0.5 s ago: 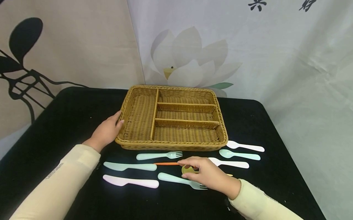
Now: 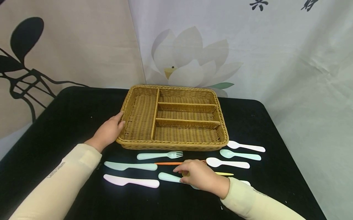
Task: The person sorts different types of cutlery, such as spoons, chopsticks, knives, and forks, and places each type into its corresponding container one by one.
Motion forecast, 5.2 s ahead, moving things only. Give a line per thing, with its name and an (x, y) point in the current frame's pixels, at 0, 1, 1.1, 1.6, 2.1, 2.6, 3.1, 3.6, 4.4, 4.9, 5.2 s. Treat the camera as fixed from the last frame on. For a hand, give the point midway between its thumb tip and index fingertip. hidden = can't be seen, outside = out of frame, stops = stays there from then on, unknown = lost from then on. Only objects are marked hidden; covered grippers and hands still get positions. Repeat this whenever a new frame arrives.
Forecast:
mint green plastic fork: (180, 180) (181, 181) (181, 181) (182, 179) (190, 158) (196, 138) (194, 132) (191, 133) (189, 137) stops
right hand: (174, 177) (174, 179) (174, 180) (175, 179) (183, 158) (188, 137) (185, 132) (182, 133) (182, 138) (183, 137) (181, 133)

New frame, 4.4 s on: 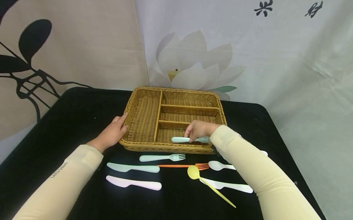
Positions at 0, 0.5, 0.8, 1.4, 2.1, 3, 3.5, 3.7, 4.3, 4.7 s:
right hand: (184, 140) (185, 140) (184, 135) (180, 139) (179, 161) (179, 168) (179, 167) (180, 167) (179, 165) (178, 161)

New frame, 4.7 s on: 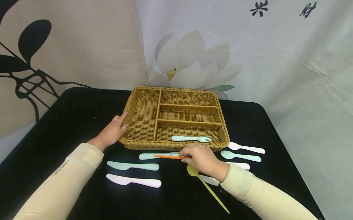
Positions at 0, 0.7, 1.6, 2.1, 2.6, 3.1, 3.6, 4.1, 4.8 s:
orange plastic fork: (181, 158) (183, 146) (187, 129) (188, 130) (189, 136) (189, 139) (188, 141) stops
right hand: (177, 159) (180, 148) (185, 131) (185, 132) (186, 137) (185, 140) (186, 140) (180, 128) (172, 134)

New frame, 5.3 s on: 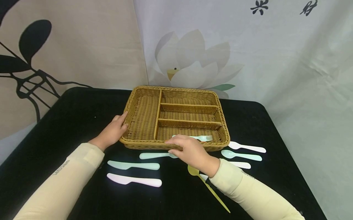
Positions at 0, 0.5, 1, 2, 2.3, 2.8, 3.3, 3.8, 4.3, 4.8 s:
mint green plastic fork: (162, 155) (162, 155) (162, 155) (163, 158) (164, 160) (165, 161) (166, 155) (176, 142) (185, 131) (189, 131)
right hand: (164, 147) (159, 157) (158, 158) (161, 158) (161, 158) (162, 159) (164, 155) (173, 142) (181, 132) (185, 132)

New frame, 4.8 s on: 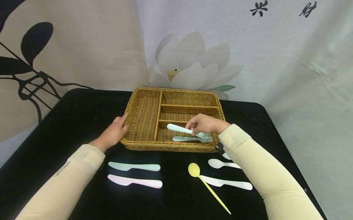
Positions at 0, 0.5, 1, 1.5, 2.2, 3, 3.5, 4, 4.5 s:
right hand: (186, 132) (188, 136) (190, 138) (191, 137) (190, 124) (198, 133) (204, 155) (209, 177) (211, 188)

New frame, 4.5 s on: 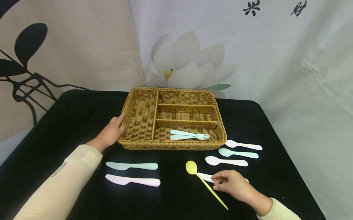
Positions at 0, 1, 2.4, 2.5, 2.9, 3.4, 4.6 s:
yellow long-handled spoon: (205, 183) (205, 183) (204, 172) (204, 169) (205, 151) (205, 127) (197, 101)
right hand: (209, 185) (208, 191) (207, 181) (207, 177) (208, 159) (208, 134) (200, 104)

